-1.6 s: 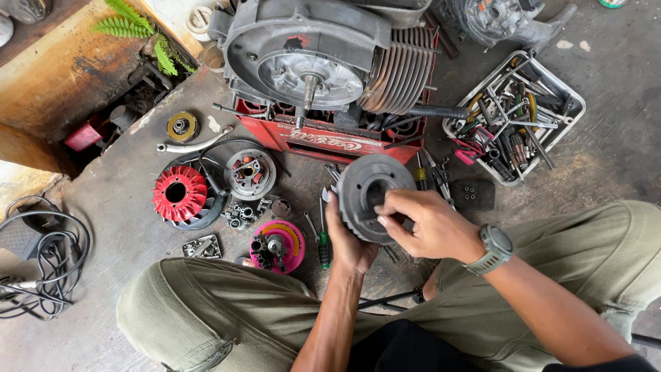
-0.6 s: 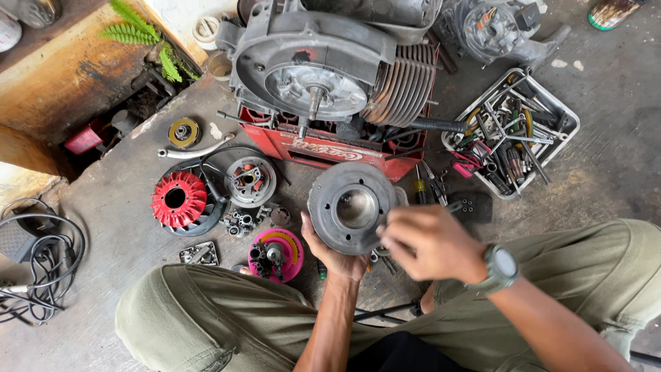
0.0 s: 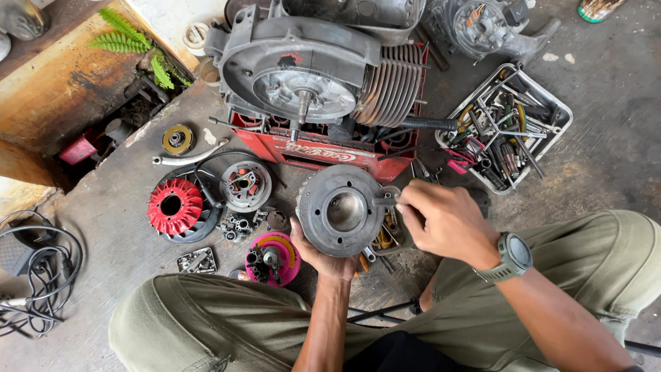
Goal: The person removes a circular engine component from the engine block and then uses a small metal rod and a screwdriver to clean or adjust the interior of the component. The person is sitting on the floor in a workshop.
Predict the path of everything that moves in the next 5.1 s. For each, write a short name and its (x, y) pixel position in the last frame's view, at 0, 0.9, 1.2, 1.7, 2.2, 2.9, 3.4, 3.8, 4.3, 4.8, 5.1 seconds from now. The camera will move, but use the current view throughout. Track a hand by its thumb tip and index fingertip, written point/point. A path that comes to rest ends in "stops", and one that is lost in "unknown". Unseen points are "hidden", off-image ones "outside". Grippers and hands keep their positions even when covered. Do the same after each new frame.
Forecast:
round grey finned cylinder head: (342, 211) (344, 214) (340, 214) (341, 220) (343, 217) (338, 219) (344, 219) (348, 218) (348, 218) (354, 219) (349, 215)
small flat metal scraper rod: (390, 202) (382, 219) (378, 225) (379, 215) (380, 237) (382, 209) (390, 206) (393, 203) (394, 210) (392, 194) (394, 197)
left hand: (290, 225)/(315, 199) (293, 232)/(317, 204) (289, 234)/(314, 204) (291, 238)/(321, 207) (293, 235)/(321, 207) (289, 236)/(322, 207) (296, 237)/(318, 202) (291, 225)/(314, 208) (305, 238)/(321, 217) (307, 233)/(331, 212) (302, 235)/(324, 213)
right hand: (404, 213)/(408, 216) (394, 235)/(397, 231) (388, 242)/(387, 241) (386, 238)/(392, 232) (386, 261)/(394, 258) (386, 228)/(394, 230) (393, 229)/(400, 230) (394, 224)/(396, 227) (399, 230)/(403, 233) (396, 213)/(399, 217) (397, 217)/(401, 221)

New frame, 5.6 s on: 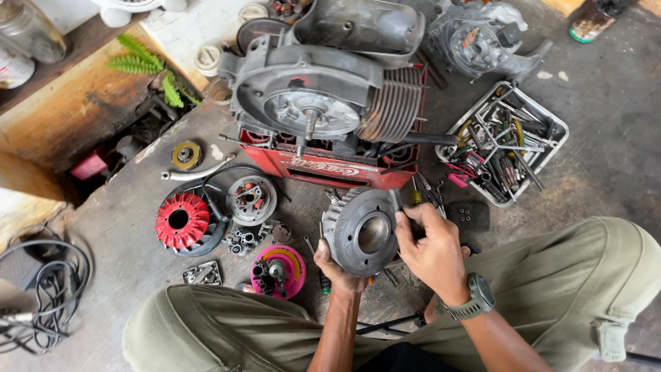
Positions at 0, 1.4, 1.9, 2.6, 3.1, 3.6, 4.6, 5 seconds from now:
round grey finned cylinder head: (362, 231) (359, 233) (366, 232) (368, 234) (374, 233) (376, 235) (390, 234) (395, 235)
small flat metal scraper rod: (397, 203) (398, 206) (405, 206) (410, 207) (412, 204) (411, 204) (394, 197) (373, 238)
left hand: (317, 240)/(342, 214) (312, 245)/(334, 218) (316, 239)/(346, 214) (322, 243)/(345, 220) (323, 233)/(351, 217) (326, 232)/(359, 213) (350, 217)/(382, 210) (359, 224)/(389, 223)
right hand: (402, 221)/(404, 224) (408, 221)/(409, 224) (414, 218)/(416, 223) (422, 218)/(420, 223) (425, 214)/(428, 219) (423, 215)/(424, 221) (405, 209)/(412, 217) (384, 246)/(394, 258)

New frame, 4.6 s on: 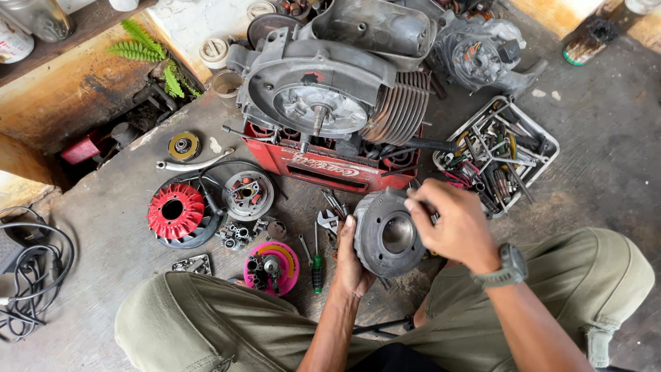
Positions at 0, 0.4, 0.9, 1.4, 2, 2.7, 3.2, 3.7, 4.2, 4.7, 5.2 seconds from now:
round grey finned cylinder head: (389, 234) (393, 236) (396, 239) (396, 239) (391, 235) (395, 239) (391, 239) (384, 230) (372, 223) stops
small flat metal scraper rod: (400, 195) (377, 234) (396, 218) (398, 215) (393, 216) (422, 188) (419, 193) (434, 183) (396, 243) (367, 249) (368, 254)
left hand: (351, 214)/(382, 210) (360, 222)/(388, 223) (362, 217)/(394, 221) (368, 215)/(390, 214) (357, 215)/(377, 213) (361, 216)/(389, 222) (366, 215)/(386, 218) (350, 209)/(372, 206) (330, 222)/(356, 207) (333, 225)/(361, 205) (332, 233)/(358, 210)
right hand: (410, 208)/(416, 216) (387, 243)/(397, 254) (399, 219)/(410, 231) (405, 221)/(417, 228) (394, 228)/(406, 239) (404, 219)/(401, 230) (417, 219)/(403, 235) (441, 197)/(444, 191) (402, 261)/(406, 251) (376, 266)/(379, 264) (375, 270)/(382, 273)

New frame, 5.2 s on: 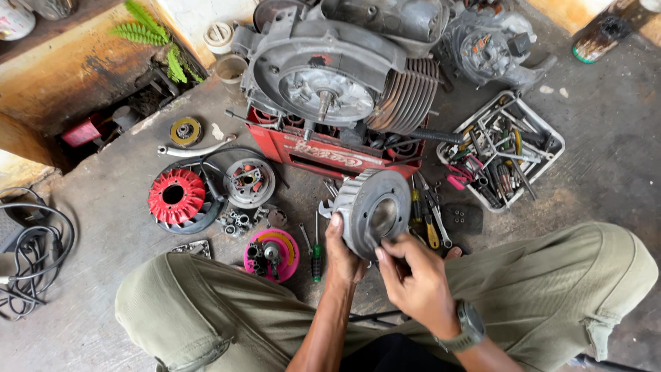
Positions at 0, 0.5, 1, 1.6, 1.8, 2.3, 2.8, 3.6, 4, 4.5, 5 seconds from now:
round grey finned cylinder head: (374, 213) (369, 211) (363, 210) (363, 205) (354, 204) (362, 206) (358, 207) (308, 199) (295, 197) (327, 195) (349, 192)
small flat metal scraper rod: (374, 242) (364, 232) (384, 243) (371, 221) (366, 235) (365, 231) (422, 203) (379, 198) hidden hidden hidden
left hand: (337, 222)/(364, 200) (330, 220)/(357, 200) (349, 229)/(355, 199) (335, 220)/(351, 195) (308, 212)/(337, 191) (320, 211)/(349, 192) (300, 206)/(341, 188) (261, 215)/(283, 192) (250, 216)/(271, 192) (283, 206)/(303, 187) (313, 191)/(325, 181)
right hand: (381, 258)/(387, 262) (373, 251)/(377, 251) (390, 261)/(393, 260) (375, 239)/(381, 241) (373, 253)/(379, 256) (372, 248)/(377, 248) (431, 224)/(432, 216) (384, 209)/(384, 201) (382, 242)/(367, 236) (371, 243)/(365, 238) (422, 247)/(409, 238)

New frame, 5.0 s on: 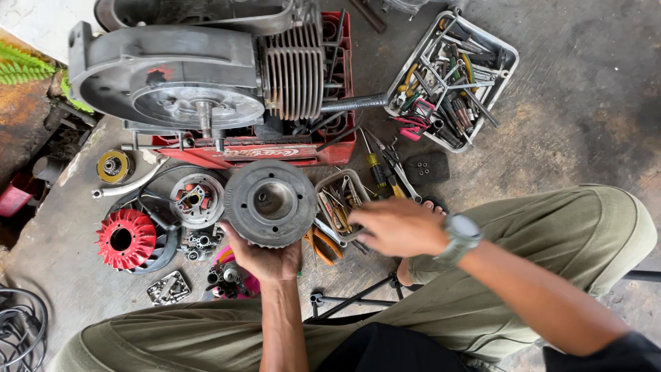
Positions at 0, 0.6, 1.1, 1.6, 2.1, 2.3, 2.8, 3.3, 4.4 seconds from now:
round grey finned cylinder head: (270, 204) (283, 211) (309, 215) (312, 216) (314, 217) (325, 220) (355, 217) (371, 226) (371, 235)
long screwdriver with black and yellow handle: (372, 193) (372, 193) (379, 196) (384, 199) (411, 149) (470, 106) (442, 117) (438, 111) (411, 148)
left hand: (220, 223)/(244, 198) (232, 236)/(262, 199) (254, 237)/(279, 207) (257, 236)/(287, 209) (262, 235)/(287, 208) (278, 240)/(293, 217) (307, 226)/(329, 201) (312, 225)/(351, 205) (314, 225)/(359, 208)
right hand: (361, 240)/(350, 230) (440, 142)/(431, 136) (390, 212)/(387, 210) (397, 214)/(385, 208) (449, 159)/(435, 135) (526, 100)/(509, 75) (435, 131)/(426, 105) (443, 126)/(416, 145) (366, 203)/(382, 184)

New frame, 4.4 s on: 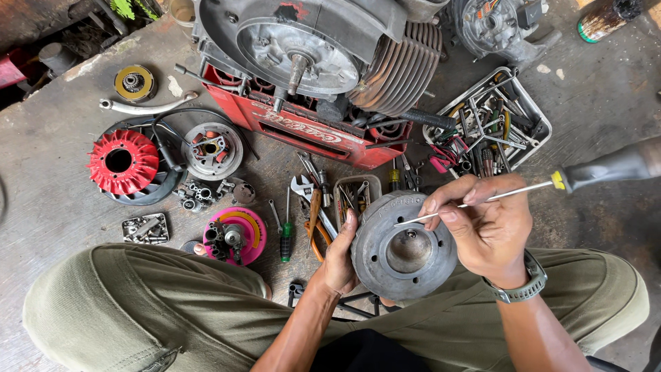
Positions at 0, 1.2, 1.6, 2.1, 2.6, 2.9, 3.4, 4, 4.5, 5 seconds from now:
long screwdriver with black and yellow handle: (559, 181) (552, 184) (553, 180) (537, 178) (530, 177) (537, 184) (542, 185) (546, 175) (540, 175) (533, 178)
left hand: (353, 218)/(398, 217) (362, 209)/(396, 209) (363, 209)/(395, 209) stops
right hand: (448, 215)/(477, 204) (442, 213)/(462, 210) (445, 212)/(463, 207) (441, 218)/(455, 213) (434, 223)/(445, 221) (433, 223)/(447, 221) (435, 222)/(447, 220) (438, 216)/(448, 212) (433, 216)/(439, 214) (426, 221)/(431, 221)

